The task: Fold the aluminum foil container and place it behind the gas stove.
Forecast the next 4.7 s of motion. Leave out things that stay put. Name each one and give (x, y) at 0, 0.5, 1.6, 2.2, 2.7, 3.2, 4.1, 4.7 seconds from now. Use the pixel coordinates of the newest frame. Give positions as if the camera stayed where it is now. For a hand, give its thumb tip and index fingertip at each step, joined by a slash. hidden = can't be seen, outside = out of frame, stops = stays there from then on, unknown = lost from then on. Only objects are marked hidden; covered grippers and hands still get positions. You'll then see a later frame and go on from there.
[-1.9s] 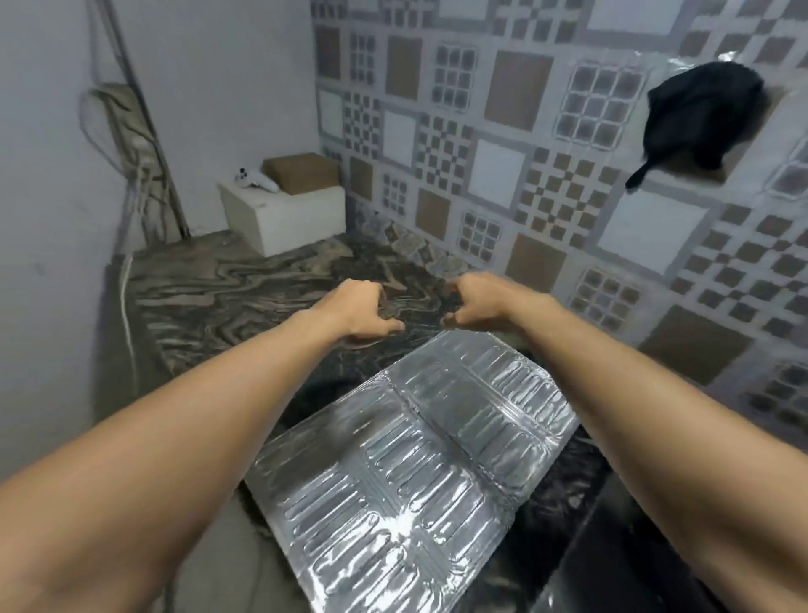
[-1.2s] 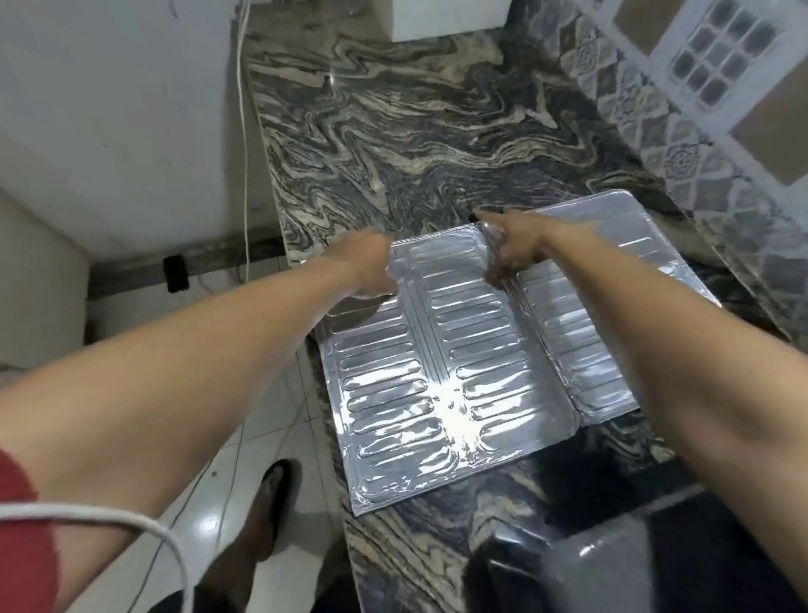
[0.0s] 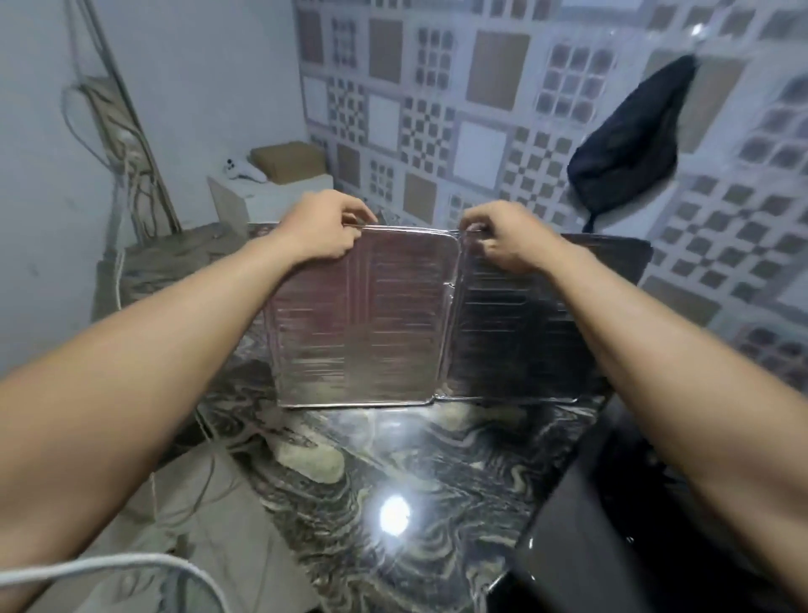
folding aluminum foil splash guard: (404, 319) (409, 286) (398, 283) (386, 284) (481, 258) (513, 257) (589, 283) (730, 317)
left hand: (353, 232)/(371, 228) (402, 201)/(393, 198) (390, 210)/(297, 197) (377, 221)/(309, 205) (398, 224)/(413, 209) (426, 230)/(439, 200) (481, 250)/(521, 212) (598, 274)/(666, 246)
right hand: (468, 243)/(460, 240) (495, 232)/(464, 220) (481, 231)/(441, 222) (461, 226)/(431, 216) (560, 211)/(542, 200) (619, 232)/(577, 209) (675, 258)/(643, 228) outside/(784, 252)

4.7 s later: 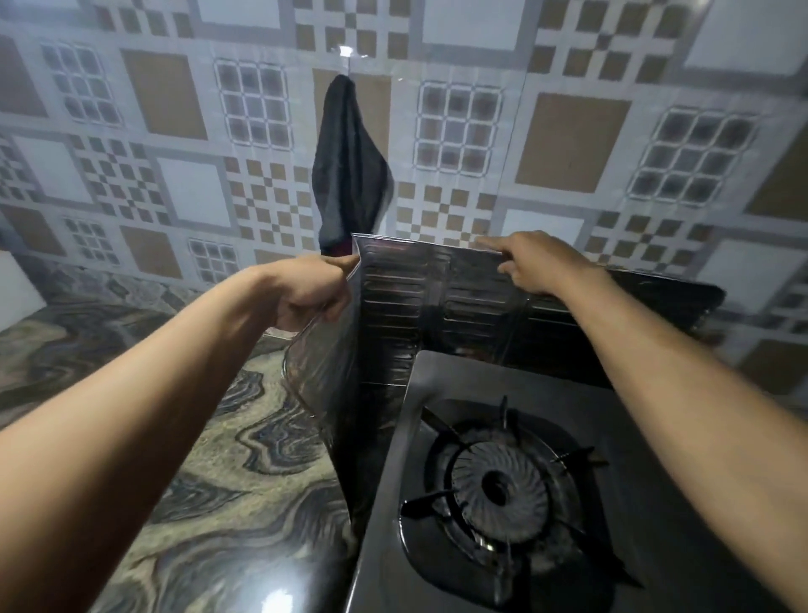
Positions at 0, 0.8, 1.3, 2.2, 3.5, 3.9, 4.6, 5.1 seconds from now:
folding aluminum foil splash guard: (448, 313) (509, 314) (521, 318) (522, 339) (560, 306) (542, 304) (541, 302) (550, 304)
left hand: (326, 312)/(380, 263) (395, 310)/(432, 264) (418, 325)/(426, 282) (414, 340)/(416, 324) (421, 302)/(421, 248) (418, 316)/(415, 269) (413, 310)/(427, 238) (416, 314)/(424, 246)
right hand: (509, 262)/(477, 235) (548, 260)/(524, 229) (520, 268)/(497, 236) (440, 265)/(422, 244) (483, 280)/(458, 250) (420, 309)/(423, 239) (416, 306)/(431, 235) (460, 296)/(449, 260)

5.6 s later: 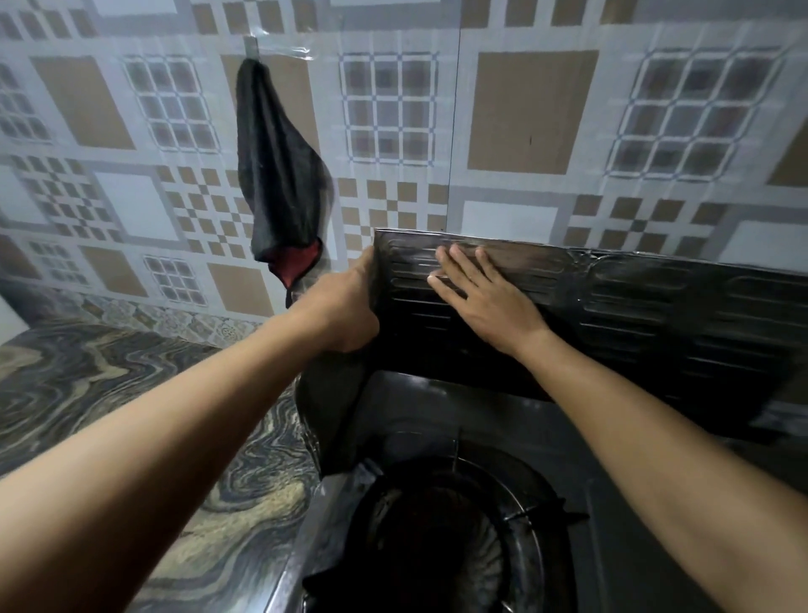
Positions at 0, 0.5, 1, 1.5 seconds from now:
folding aluminum foil splash guard: (492, 348) (495, 329) (517, 313) (536, 330)
left hand: (358, 318)/(376, 237) (415, 297)/(397, 238) (540, 315)/(474, 247) (549, 294)/(470, 249)
right hand: (468, 293)/(435, 268) (543, 344)/(545, 287) (586, 332)/(583, 275) (621, 333)/(655, 271)

